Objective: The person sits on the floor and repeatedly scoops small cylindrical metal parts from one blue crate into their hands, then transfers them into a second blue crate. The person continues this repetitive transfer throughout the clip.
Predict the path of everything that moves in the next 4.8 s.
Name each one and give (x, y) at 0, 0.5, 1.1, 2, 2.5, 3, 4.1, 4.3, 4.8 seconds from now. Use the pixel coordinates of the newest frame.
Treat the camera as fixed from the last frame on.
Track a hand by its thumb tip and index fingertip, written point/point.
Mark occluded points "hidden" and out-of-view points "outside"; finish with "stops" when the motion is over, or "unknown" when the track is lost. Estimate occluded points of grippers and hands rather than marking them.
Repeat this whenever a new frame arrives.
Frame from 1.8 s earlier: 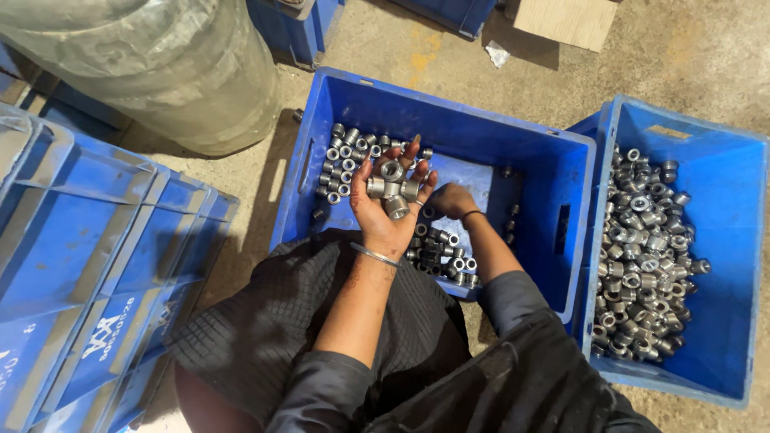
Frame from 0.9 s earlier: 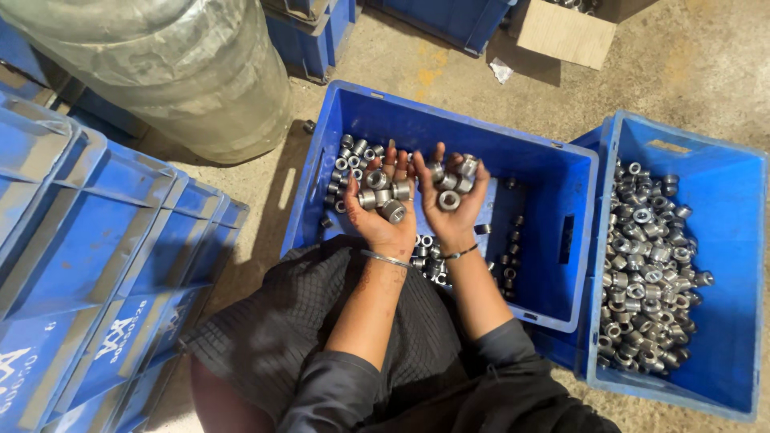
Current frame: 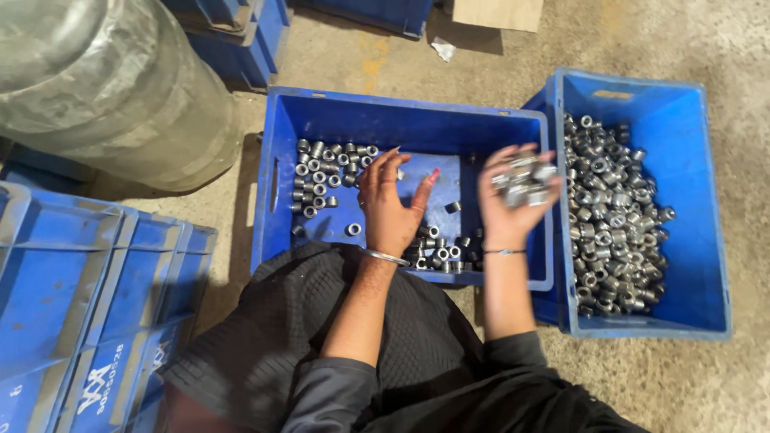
handful of cylindrical metal parts: (523, 180) (600, 135) hidden hidden hidden hidden hidden hidden hidden
handful of cylindrical metal parts: (523, 180) (600, 135) hidden hidden hidden hidden hidden hidden hidden
handful of cylindrical metal parts: hidden hidden (370, 174) (364, 170) (342, 188) (347, 185) (339, 189) (316, 194) (323, 189)
handful of cylindrical metal parts: hidden hidden hidden hidden hidden (425, 151) (414, 166) (390, 169) hidden
left hand: (431, 181)/(407, 159) (360, 179)/(358, 179) (338, 193)/(332, 196) (338, 192)/(337, 194) (309, 181)/(331, 153) (311, 182)/(328, 155) (304, 186)/(313, 167) (283, 194)/(290, 176) (289, 189)/(298, 170)
right hand: (555, 181)/(547, 164) (581, 129)/(599, 125) (359, 205)/(367, 165) (356, 177)/(364, 158) (344, 211)/(337, 162) (453, 115)/(432, 126) (413, 135)/(407, 142) (382, 161)/(383, 149) (362, 173)/(360, 151)

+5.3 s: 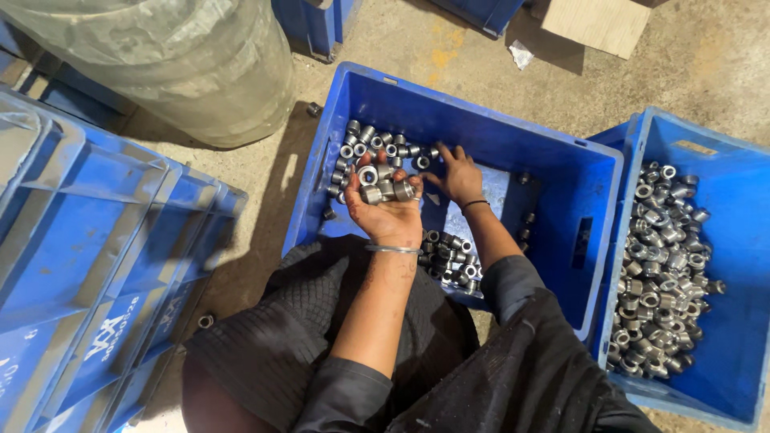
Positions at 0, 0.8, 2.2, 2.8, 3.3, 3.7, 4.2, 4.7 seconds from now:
handful of cylindrical metal parts: hidden hidden hidden hidden hidden (493, 238) (487, 184) (497, 193)
left hand: (350, 175)/(364, 158) (357, 170)/(372, 154) (632, 185)/(630, 179) (450, 151)/(456, 151) (449, 150)/(455, 150) (453, 159)/(457, 162) (464, 154)/(499, 156) (475, 157)/(511, 153)
right hand: (423, 176)/(437, 145) (413, 156)/(418, 147) (761, 263)/(753, 255) (510, 233)/(518, 206) (494, 272)/(500, 230) (489, 256)/(485, 235) (494, 222)/(480, 194) (521, 193)/(530, 171)

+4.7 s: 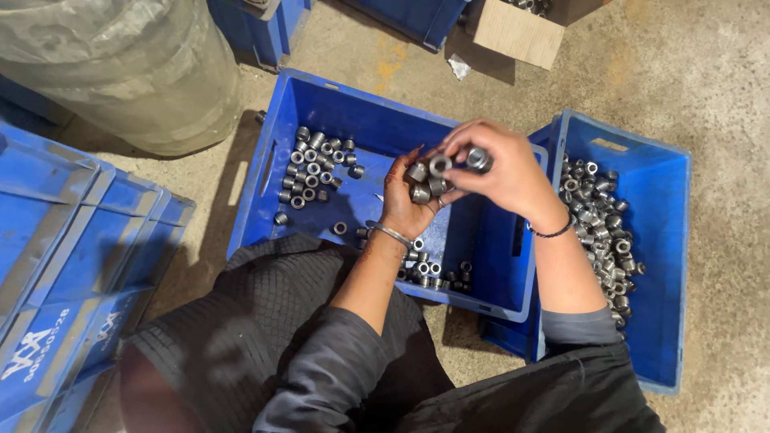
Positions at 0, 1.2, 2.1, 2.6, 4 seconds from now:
handful of cylindrical metal parts: (430, 179) (413, 164) (409, 158) (409, 155) (502, 223)
handful of cylindrical metal parts: (478, 159) (469, 189) hidden hidden (602, 260)
left hand: (410, 149)/(442, 144) (390, 138)/(415, 132) (386, 139)/(409, 128) (384, 136)/(407, 127) (504, 193)/(513, 200)
right hand: (447, 175)/(452, 154) (476, 165)/(469, 169) (408, 230)/(405, 218) (408, 247)/(398, 218) (575, 264)/(602, 236)

